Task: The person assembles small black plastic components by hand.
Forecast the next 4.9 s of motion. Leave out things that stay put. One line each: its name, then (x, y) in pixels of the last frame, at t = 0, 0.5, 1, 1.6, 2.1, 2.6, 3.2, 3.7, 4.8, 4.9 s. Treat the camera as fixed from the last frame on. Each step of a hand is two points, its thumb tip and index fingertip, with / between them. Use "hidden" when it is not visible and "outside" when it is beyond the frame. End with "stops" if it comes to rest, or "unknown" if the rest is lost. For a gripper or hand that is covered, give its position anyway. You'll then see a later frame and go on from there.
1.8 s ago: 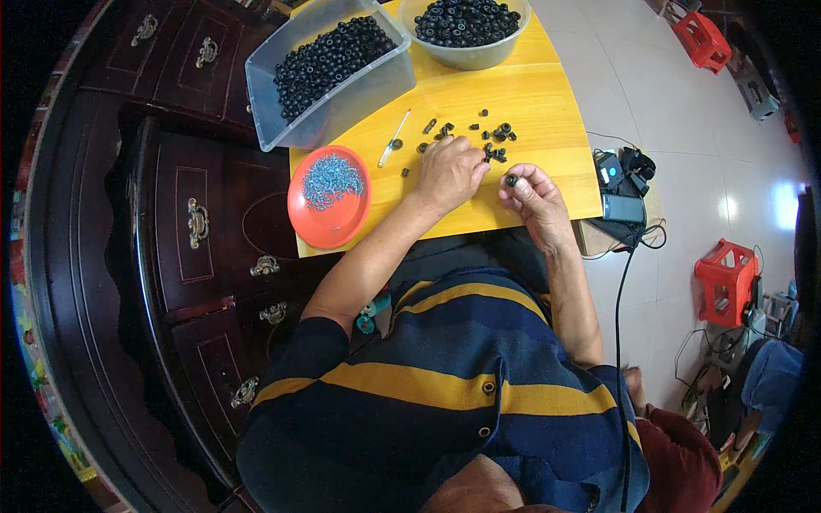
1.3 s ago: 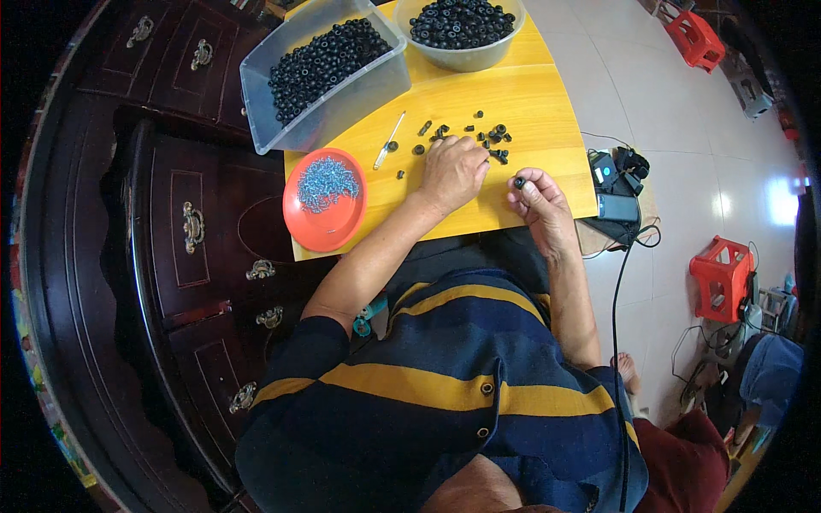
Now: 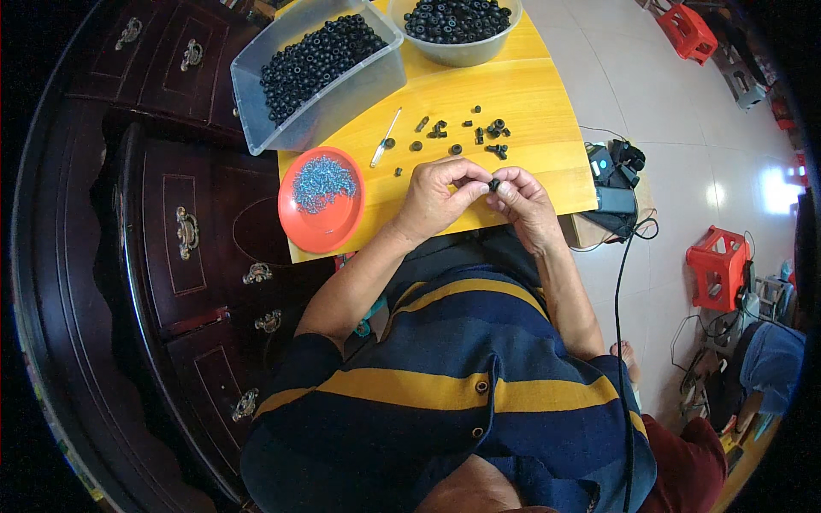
black plastic ring housing: (494, 185) (491, 186) (485, 199) (481, 202) (477, 201) (481, 197) (476, 198) (476, 197) (479, 188) (478, 189)
left hand: (483, 187)/(487, 180) (480, 193)/(483, 184) (481, 213)/(497, 189) (482, 219)/(490, 191) (483, 220)/(487, 191) (483, 212)/(488, 185) (482, 209)/(485, 185) (480, 210)/(484, 187) (471, 197)/(471, 182) (471, 197)/(471, 184)
right hand: (503, 184)/(495, 177) (499, 184)/(490, 178) (496, 190)/(489, 178) (485, 200)/(481, 185) (494, 193)/(487, 184) (494, 187)/(480, 198) (487, 190)/(475, 199) (486, 189)/(474, 200) (487, 188)/(476, 180) (486, 188)/(476, 179)

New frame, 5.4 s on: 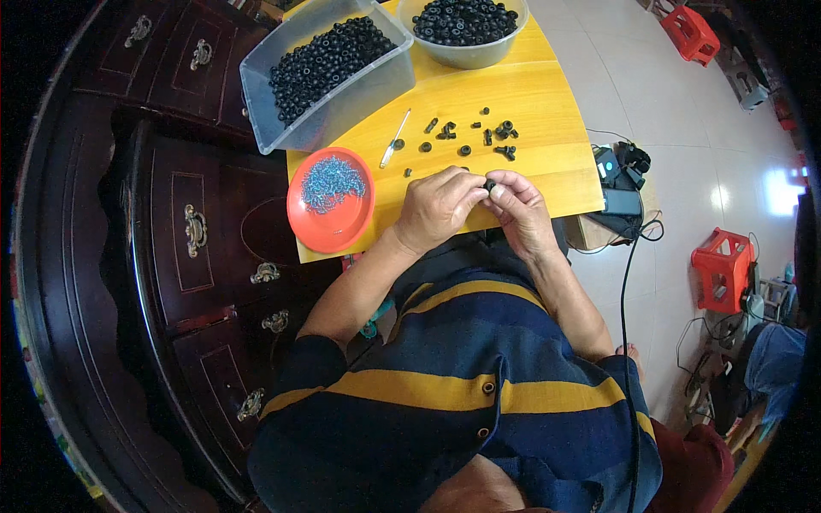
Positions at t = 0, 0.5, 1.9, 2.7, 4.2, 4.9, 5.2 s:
black plastic ring housing: (490, 185) (481, 190) (478, 192) (483, 189) (476, 195) (483, 197) (483, 194)
left hand: (481, 192)/(480, 181) (477, 181)/(464, 187) (471, 180)/(461, 194) (474, 180)/(463, 192) (465, 193)/(471, 184) (473, 199)/(475, 191) (474, 197)/(474, 188)
right hand: (497, 188)/(490, 176) (483, 194)/(482, 185) (481, 198)/(483, 190) (483, 194)/(488, 183) (484, 195)/(474, 189) (488, 195)/(480, 189) (490, 193)/(481, 185)

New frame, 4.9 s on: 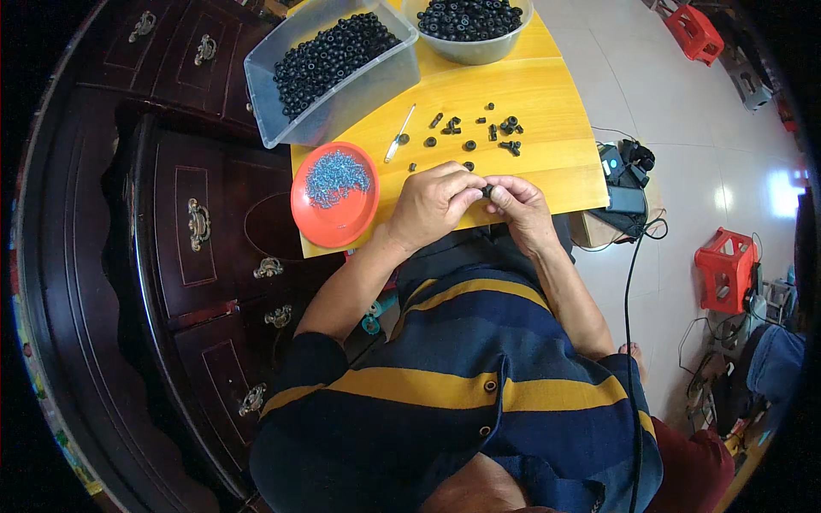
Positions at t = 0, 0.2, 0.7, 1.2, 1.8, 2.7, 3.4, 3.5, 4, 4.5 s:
black plastic ring housing: (488, 191) (488, 188) (486, 188) (487, 187) (487, 194) (477, 205) stops
left hand: (478, 193)/(480, 185) (479, 191)/(479, 183) (477, 191)/(476, 181) (478, 193)/(476, 183) (476, 201)/(476, 188) (477, 216)/(484, 193) (479, 226)/(485, 197) (479, 222)/(483, 196) stops
right hand: (493, 190)/(485, 184) (494, 188)/(486, 180) (489, 193)/(488, 179) (495, 189)/(494, 178) (498, 190)/(493, 176) (484, 203)/(475, 184) (480, 205)/(476, 189) (484, 199)/(478, 187) (487, 188)/(476, 187) (479, 199)/(475, 187)

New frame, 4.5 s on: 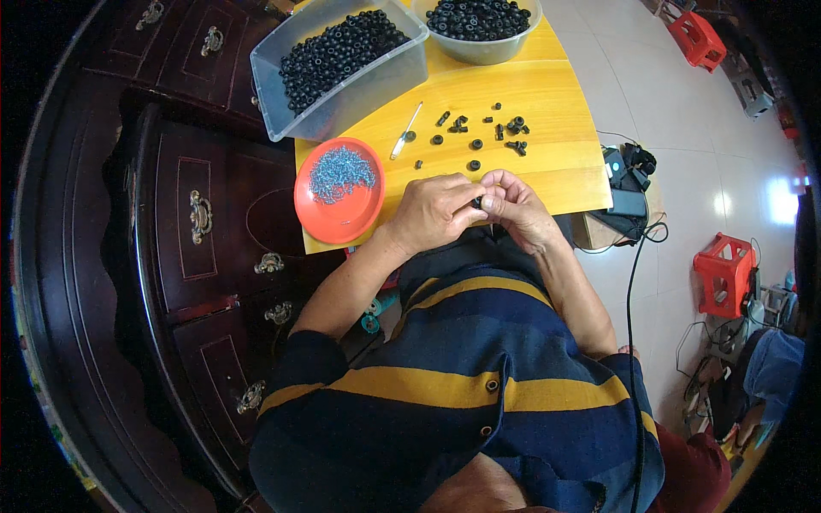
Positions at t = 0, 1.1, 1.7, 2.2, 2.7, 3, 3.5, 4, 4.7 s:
left hand: (484, 215)/(487, 189) (483, 216)/(484, 198) (458, 76)/(458, 41) (350, 201)/(347, 191) (345, 201)/(342, 193) (351, 192)/(349, 187) (344, 210)/(343, 209) (337, 199)/(334, 196) (404, 217)/(407, 212)
right hand: (485, 197)/(481, 186) (523, 165)/(520, 163) (528, 158)/(532, 148) (518, 152)/(519, 137) (524, 149)/(523, 135) (522, 147)/(521, 135) (525, 145)/(524, 134) (526, 148)/(526, 135) (482, 146)/(480, 132)

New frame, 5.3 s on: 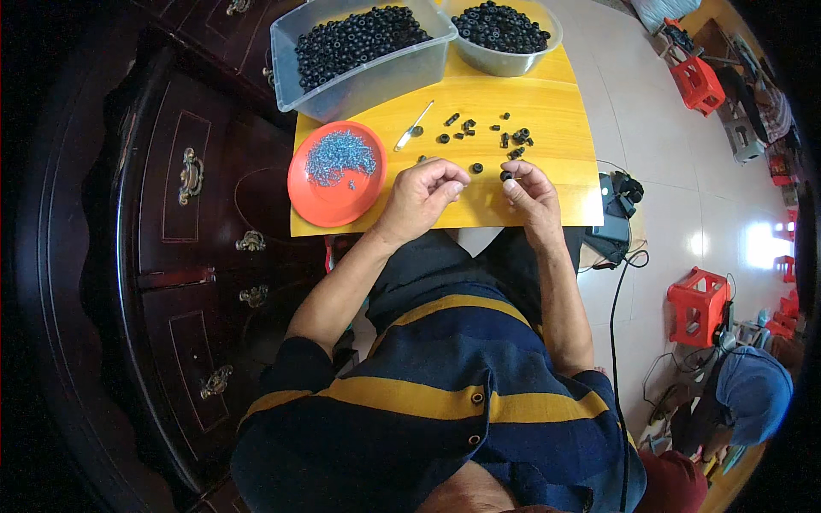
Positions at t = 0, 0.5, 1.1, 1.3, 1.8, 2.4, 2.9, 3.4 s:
black plastic ring housing: (507, 176) (496, 188) (489, 205) (492, 200) (499, 186) (503, 187) (491, 196) (483, 201)
small black plastic insert: (458, 136) (458, 136) (458, 136) (458, 136) (461, 135) (464, 160) (466, 186) (476, 199)
left hand: (459, 186)/(465, 180) (487, 185)/(496, 162) (485, 209)/(488, 189) (470, 191)/(473, 177) (460, 143)/(458, 134) (471, 176)/(472, 169) (464, 188)/(467, 180) (471, 202)/(471, 194)
right hand: (505, 183)/(505, 167) (497, 194)/(497, 180) (491, 212)/(488, 200) (493, 206)/(487, 194) (503, 188)/(495, 180) (509, 188)/(499, 179) (496, 195)/(487, 186) (491, 201)/(483, 195)

